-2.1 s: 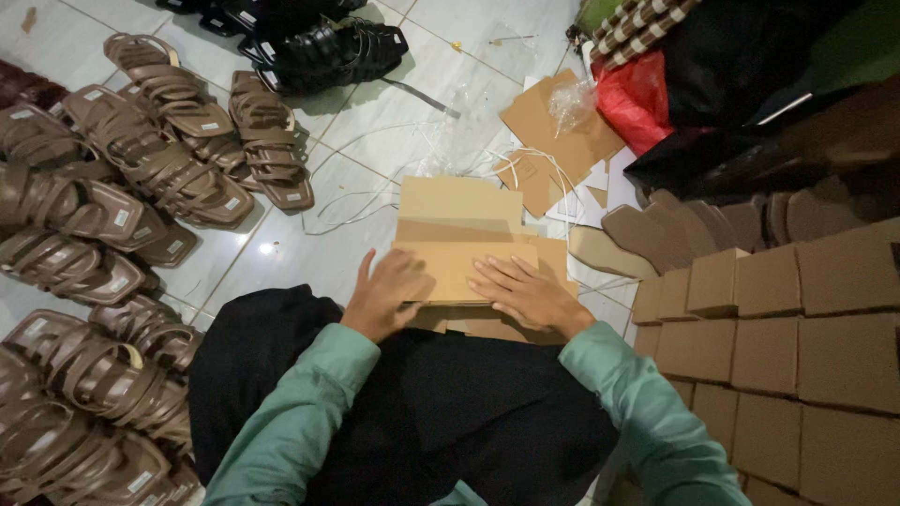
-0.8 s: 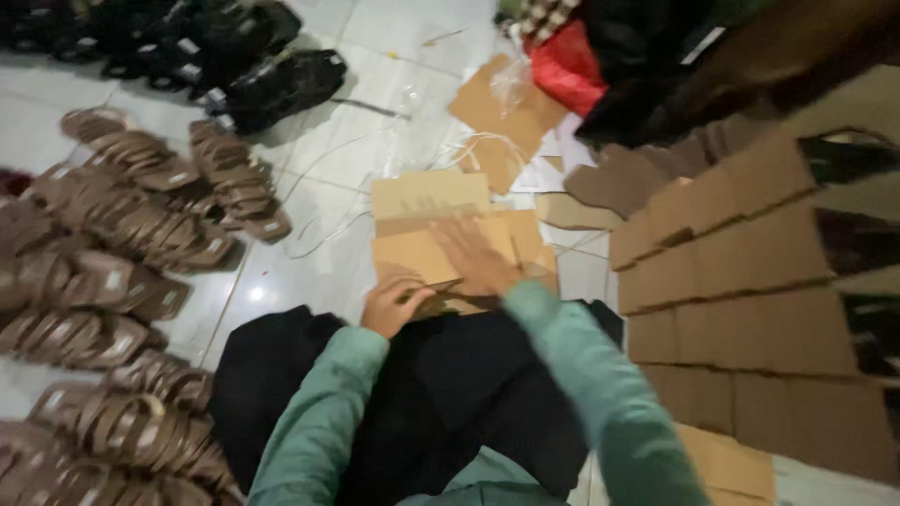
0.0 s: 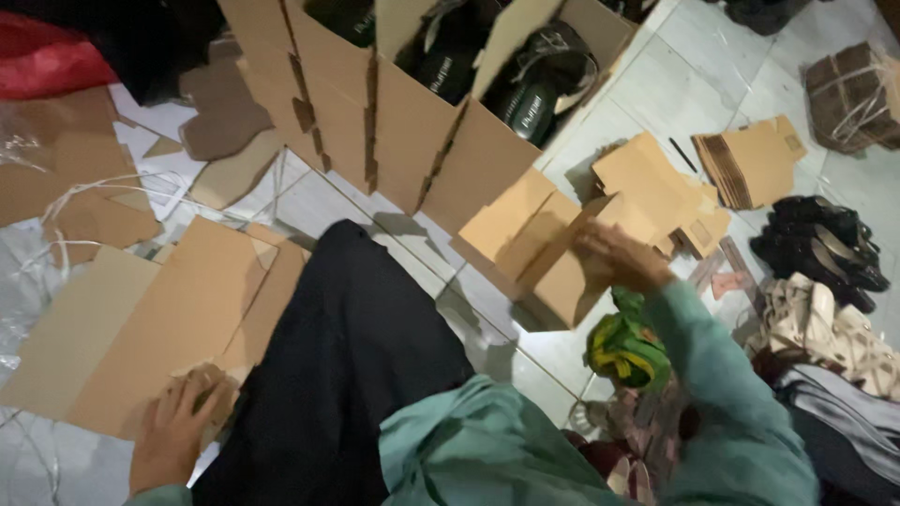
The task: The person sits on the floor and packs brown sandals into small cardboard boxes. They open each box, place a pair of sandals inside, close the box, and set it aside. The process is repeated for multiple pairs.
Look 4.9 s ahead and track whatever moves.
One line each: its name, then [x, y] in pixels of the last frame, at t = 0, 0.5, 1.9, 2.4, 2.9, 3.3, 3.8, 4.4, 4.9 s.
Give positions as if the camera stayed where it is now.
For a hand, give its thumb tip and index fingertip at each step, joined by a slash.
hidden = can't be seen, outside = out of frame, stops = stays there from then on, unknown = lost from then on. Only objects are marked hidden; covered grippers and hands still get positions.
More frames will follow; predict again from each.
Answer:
small cardboard shoe box: [570, 274] [631, 314] hidden hidden hidden hidden hidden hidden hidden
small cardboard shoe box: hidden hidden hidden outside [12, 477] [115, 477] [167, 429] [194, 412] [163, 432]
right hand: [606, 273]/[572, 245] [639, 316]/[613, 291] [138, 489]/outside outside outside [205, 404]/[186, 388] [196, 397]/[224, 366] [194, 368]/[193, 354] [215, 378]/[192, 369]

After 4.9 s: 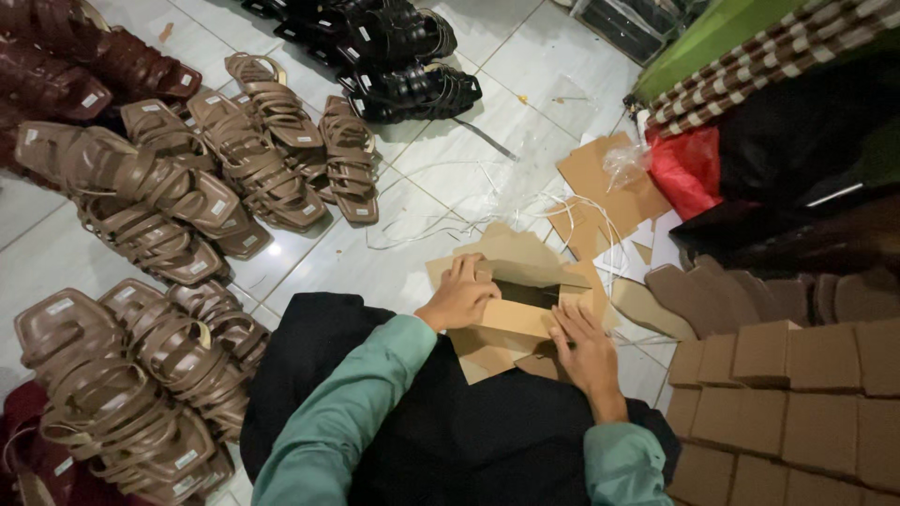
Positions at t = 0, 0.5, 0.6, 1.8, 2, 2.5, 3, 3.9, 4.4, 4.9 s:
small cardboard shoe box: [520, 302] [530, 312] [528, 316] [502, 304] [500, 300] [512, 317] [524, 295] [524, 295] [515, 307] [506, 306]
brown strappy sandal: [84, 377] [84, 377] [84, 377] [47, 437] [58, 421] [317, 307] [550, 307] [539, 301] [516, 308] [509, 310]
brown strappy sandal: hidden hidden hidden hidden hidden [344, 284] [519, 284] [519, 319] hidden hidden
left hand: [487, 301]/[495, 300] [495, 308]/[486, 293] [498, 307]/[484, 292] [183, 364]/[74, 387] [170, 378]/[75, 410] [308, 364]/[272, 351] [497, 329]/[488, 277] [476, 291]/[483, 270] [448, 320]/[458, 297] [443, 336]/[450, 310]
right hand: [554, 329]/[558, 312] [589, 309]/[595, 296] [562, 317]/[582, 297] [528, 347]/[542, 307] [521, 343]/[532, 304] [568, 323]/[575, 286] [600, 307]/[587, 306] [610, 325]/[602, 308] [562, 328]/[554, 306] [566, 340]/[558, 313]

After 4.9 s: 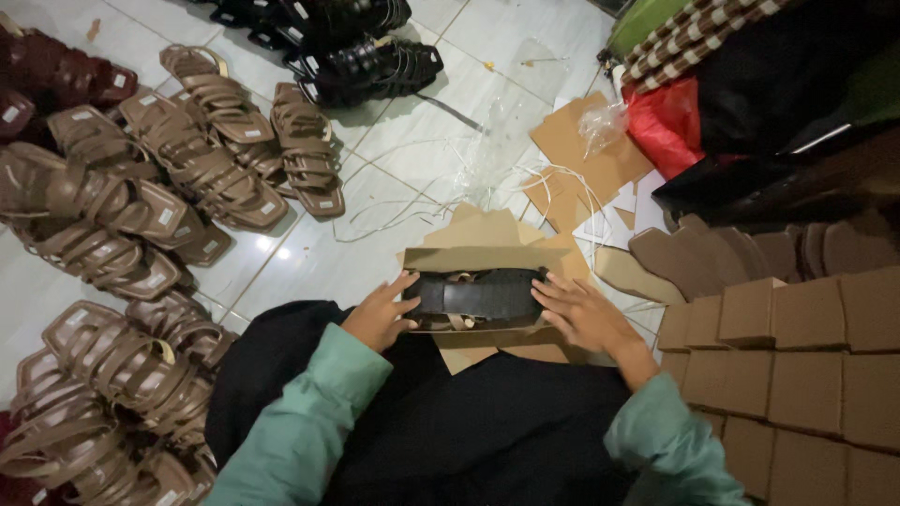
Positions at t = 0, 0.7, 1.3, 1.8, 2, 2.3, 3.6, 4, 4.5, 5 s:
small cardboard shoe box: [475, 292] [468, 297] [475, 294] [466, 292] [474, 293] [483, 296] [494, 284] outside outside [585, 504]
brown strappy sandal: [478, 297] [469, 293] [466, 292] [437, 292] hidden hidden hidden hidden hidden hidden
left hand: [415, 327]/[421, 300] [422, 331]/[427, 289] [425, 316]/[407, 278] [430, 315]/[392, 261] [427, 309]/[397, 264] [437, 321]/[450, 301] [425, 318]/[457, 301] [473, 344]/[512, 324] [487, 330]/[536, 310] [491, 345]/[493, 339]
right hand: [542, 318]/[533, 291] [520, 315]/[516, 274] [499, 303]/[503, 270] [455, 288]/[437, 252] [491, 323]/[464, 297] [508, 329]/[481, 301] [486, 313]/[496, 255] outside outside outside/[612, 462]

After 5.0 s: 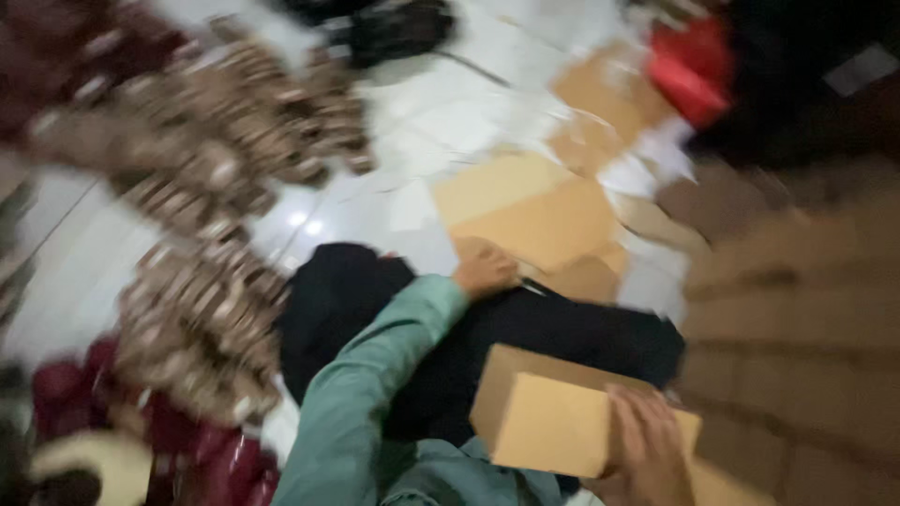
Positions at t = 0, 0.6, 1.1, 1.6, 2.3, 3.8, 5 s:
small cardboard shoe box: [577, 419] [497, 235] [539, 191] [554, 214] [551, 215] [534, 212] [542, 197]
left hand: [516, 287]/[519, 282] [525, 271]/[532, 249] [511, 234]/[494, 182] [520, 251]/[512, 180] [518, 250]/[513, 179] [470, 181]/[456, 171] [485, 212]/[476, 172]
right hand: [578, 457]/[614, 388] [500, 291]/[526, 200] [562, 228]/[579, 167] [580, 254]/[574, 177] [592, 250]/[580, 178] [611, 196]/[623, 159] [612, 186]/[639, 167]

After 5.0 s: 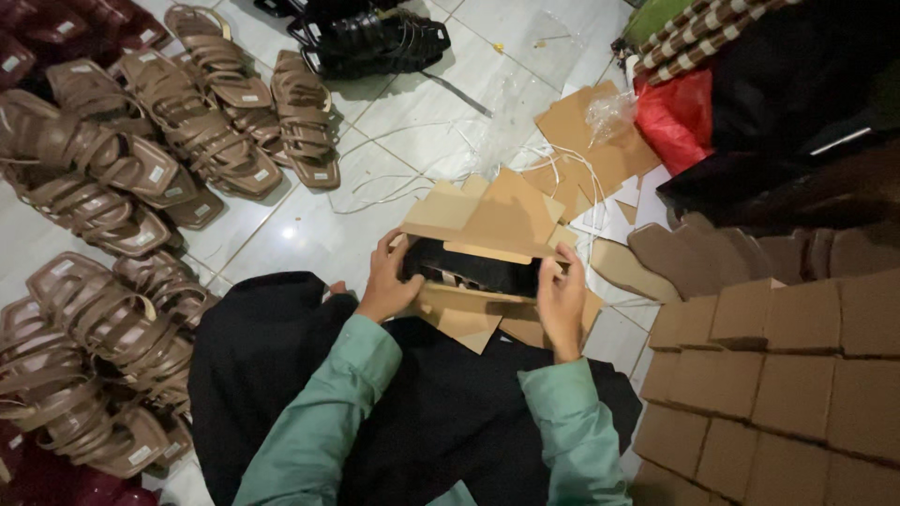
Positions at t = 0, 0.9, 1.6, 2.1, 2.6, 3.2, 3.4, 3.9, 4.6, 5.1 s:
small cardboard shoe box: [478, 267] [482, 268] [491, 253] [505, 229] [502, 230] [497, 231] [494, 229] [500, 232] [493, 247] [510, 251]
brown strappy sandal: [475, 270] [479, 266] [474, 240] [490, 234] [490, 232] [488, 233] [485, 232] [490, 231] [491, 240] [500, 254]
brown strappy sandal: [101, 320] [101, 320] [101, 320] [101, 320] [131, 325] [193, 286] [259, 252] [270, 237] stops
left hand: [420, 279]/[412, 238] [432, 291]/[419, 234] [442, 298]/[429, 248] [317, 376]/[305, 371] [239, 351]/[144, 372] [290, 324]/[203, 338] [322, 312]/[245, 311] [144, 379]/[75, 405] [444, 297]/[409, 250] [470, 295]/[439, 222]
right hand: [544, 262]/[568, 243] [539, 255]/[552, 245] [472, 280]/[477, 231] [469, 260]/[487, 214] [469, 260]/[489, 222] [466, 255]/[482, 216] [463, 254]/[472, 213] [472, 259]/[479, 222] [462, 274]/[476, 212] [471, 281]/[479, 223]

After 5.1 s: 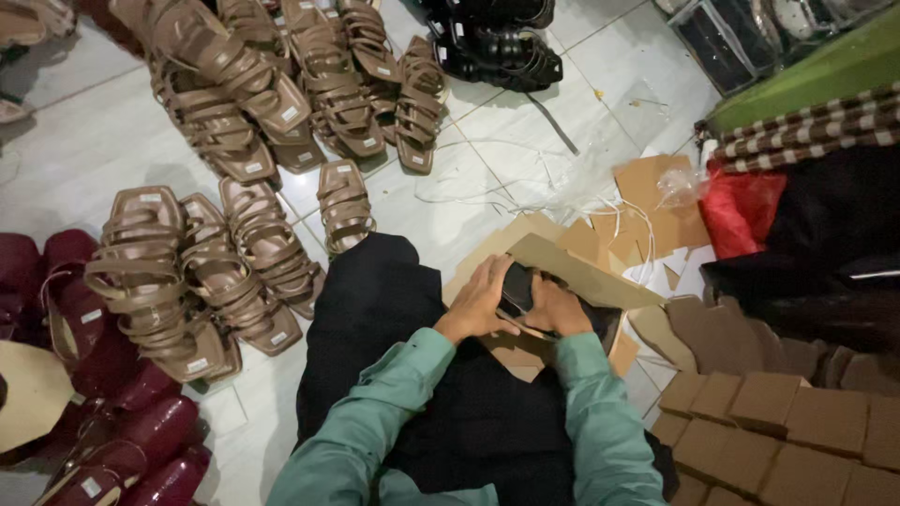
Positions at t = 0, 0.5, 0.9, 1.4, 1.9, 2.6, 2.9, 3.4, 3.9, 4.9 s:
small cardboard shoe box: [555, 302] [559, 305] [577, 307] [587, 319] [577, 308] [580, 293] [598, 291] [592, 308] stops
brown strappy sandal: [541, 299] [551, 302] [617, 326] [454, 216] [454, 241] stops
brown strappy sandal: hidden hidden [665, 332] [428, 192] [415, 205] stops
brown strappy sandal: [270, 246] [270, 246] [270, 246] [270, 246] [270, 246] [270, 246] [256, 242] [240, 249] [656, 361] [653, 400]
brown strappy sandal: [232, 277] [232, 277] [232, 277] [232, 277] [232, 277] [232, 277] [208, 270] [205, 259] [578, 300] [575, 321]
left hand: [514, 335]/[509, 255] [518, 336]/[507, 260] [525, 335]/[509, 273] [526, 333]/[532, 292] [521, 324]/[529, 281] [479, 288]/[478, 260] [301, 262]/[254, 238] [283, 286]/[234, 265] [578, 362]/[601, 358] [565, 300]/[557, 292]
right hand: [516, 320]/[538, 266] [529, 320]/[559, 281] [614, 340]/[657, 316] [435, 173]/[432, 172] [516, 314]/[520, 286] [551, 348]/[570, 313] [551, 349]/[564, 316] [537, 358]/[543, 332] [718, 411]/[690, 349] [717, 418]/[725, 393]

